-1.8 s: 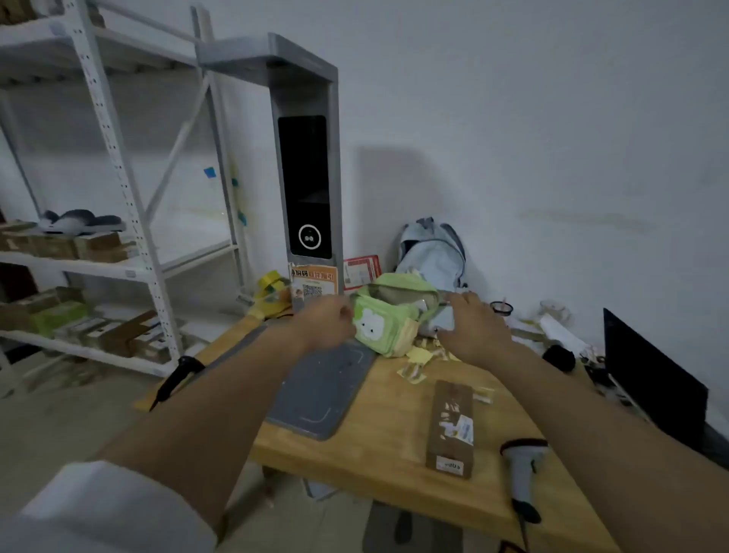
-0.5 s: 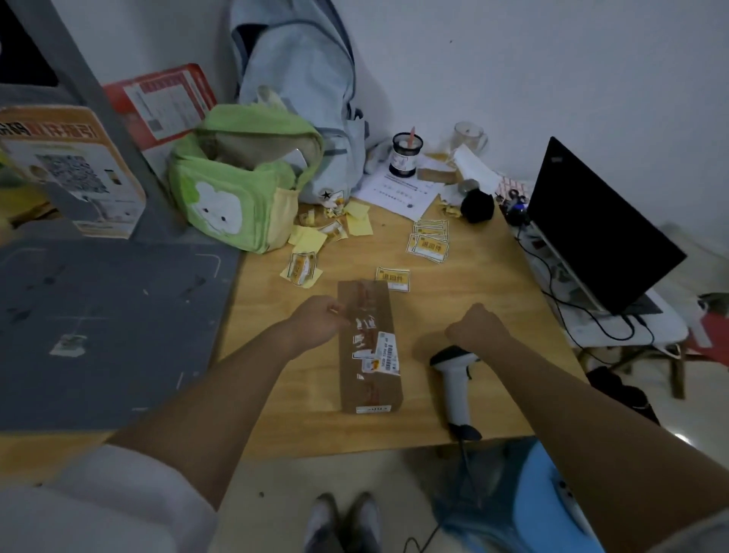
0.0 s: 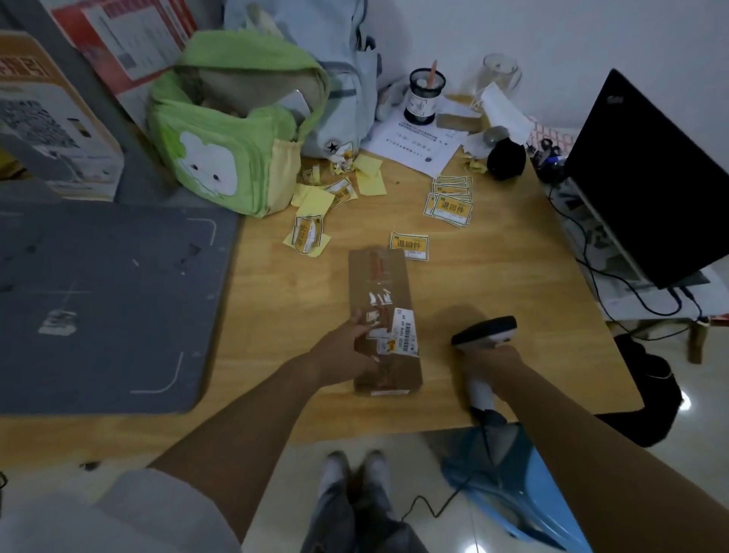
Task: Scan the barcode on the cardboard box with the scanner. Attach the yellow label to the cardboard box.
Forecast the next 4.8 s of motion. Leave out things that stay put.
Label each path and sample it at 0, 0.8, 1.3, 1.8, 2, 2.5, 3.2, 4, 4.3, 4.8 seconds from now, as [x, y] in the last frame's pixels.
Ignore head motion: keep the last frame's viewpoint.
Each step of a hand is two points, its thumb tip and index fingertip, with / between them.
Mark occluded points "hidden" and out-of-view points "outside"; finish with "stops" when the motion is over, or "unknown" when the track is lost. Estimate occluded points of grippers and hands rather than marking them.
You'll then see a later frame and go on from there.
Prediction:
handheld barcode scanner: [482, 359] [475, 336] [479, 332] [476, 317] [470, 311] [476, 314] [466, 310] [452, 362] [459, 369] [459, 369]
left hand: [378, 364]/[375, 321] [371, 364]/[379, 324] [374, 374]/[372, 332] [373, 375]/[373, 332] [374, 376]/[373, 331] [374, 376]/[372, 331] [370, 373]/[371, 331] [371, 371]/[377, 331] [344, 271]/[354, 265] [297, 23]/[332, 13]
right hand: [461, 354]/[475, 358] [459, 338]/[467, 357] [487, 356]/[498, 350] [486, 343]/[497, 337] [480, 337]/[488, 329] [489, 341]/[496, 335] [473, 337]/[476, 329] [450, 377]/[456, 372] [458, 332]/[474, 348] outside/[540, 8]

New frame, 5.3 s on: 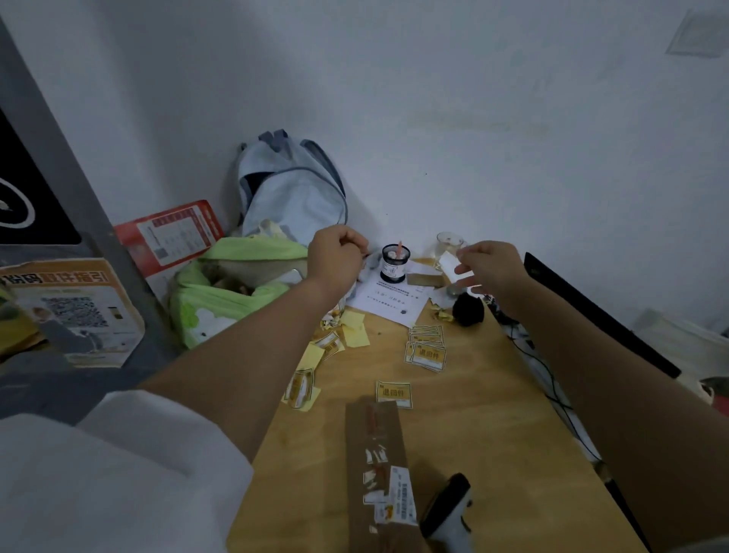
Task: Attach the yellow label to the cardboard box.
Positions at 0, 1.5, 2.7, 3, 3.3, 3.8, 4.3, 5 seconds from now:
yellow printed label: [394, 393] [398, 366] [264, 124] [251, 162] [271, 205] [316, 229] [353, 282] [369, 371]
plain yellow backing paper: hidden hidden [351, 172] [375, 265] [372, 305] [346, 361] stops
left hand: [344, 254]/[366, 249] [378, 374]/[380, 367] [246, 122]/[234, 111] [250, 167]/[207, 150] [246, 203]/[246, 198] [294, 234]/[291, 231] [337, 281]/[330, 277] [354, 371]/[344, 355]
right hand: [463, 258]/[456, 260] [405, 358]/[400, 357] [369, 156]/[364, 151] [392, 257]/[399, 248] [383, 307]/[381, 301] [330, 226]/[326, 229] [363, 270]/[373, 281] [379, 364]/[380, 368]

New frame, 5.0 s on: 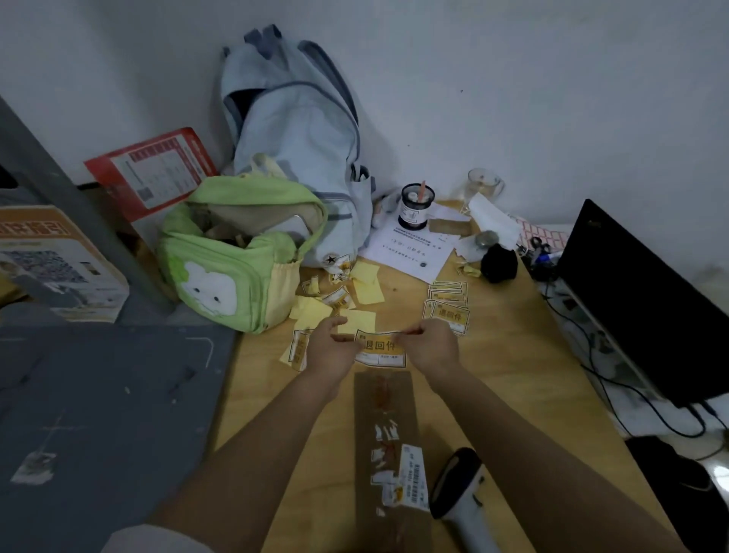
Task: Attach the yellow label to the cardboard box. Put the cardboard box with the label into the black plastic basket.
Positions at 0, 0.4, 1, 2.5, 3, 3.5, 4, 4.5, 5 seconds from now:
yellow printed label: [380, 348] [386, 402] [382, 411] hidden hidden hidden hidden hidden hidden
left hand: [363, 344]/[352, 322] [370, 404]/[361, 394] [368, 402]/[359, 410] unknown
right hand: [393, 336]/[394, 341] [400, 386]/[404, 389] [388, 400]/[401, 418] unknown

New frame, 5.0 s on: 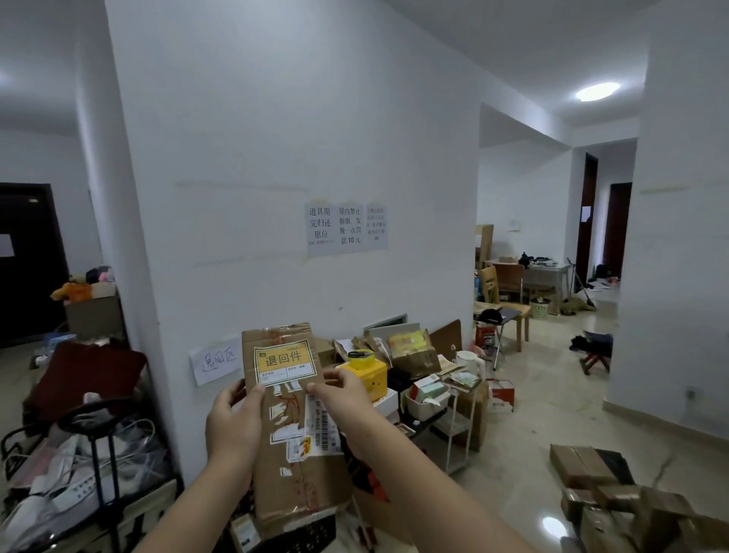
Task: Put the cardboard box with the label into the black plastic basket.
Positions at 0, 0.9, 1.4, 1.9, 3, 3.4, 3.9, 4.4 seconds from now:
long brown cardboard box: [294, 424] [266, 328] [250, 304] [258, 314] [261, 410] [259, 450] [252, 476] [250, 494]
yellow printed label: [285, 361] [258, 300] [247, 283] [255, 296] [259, 402] [257, 442] [249, 469] [250, 486]
left hand: [263, 380]/[252, 377] [248, 308]/[243, 309] [237, 289]/[236, 289] [248, 302]/[249, 302] [254, 411]/[250, 410] [254, 448]/[249, 448] [252, 480]/[249, 482] [243, 501]/[245, 502]
right hand: [307, 381]/[315, 373] [271, 309]/[273, 306] [255, 291]/[257, 290] [262, 302]/[264, 301] [264, 405]/[264, 399] [267, 448]/[267, 445] [258, 480]/[256, 467] [253, 497]/[254, 497]

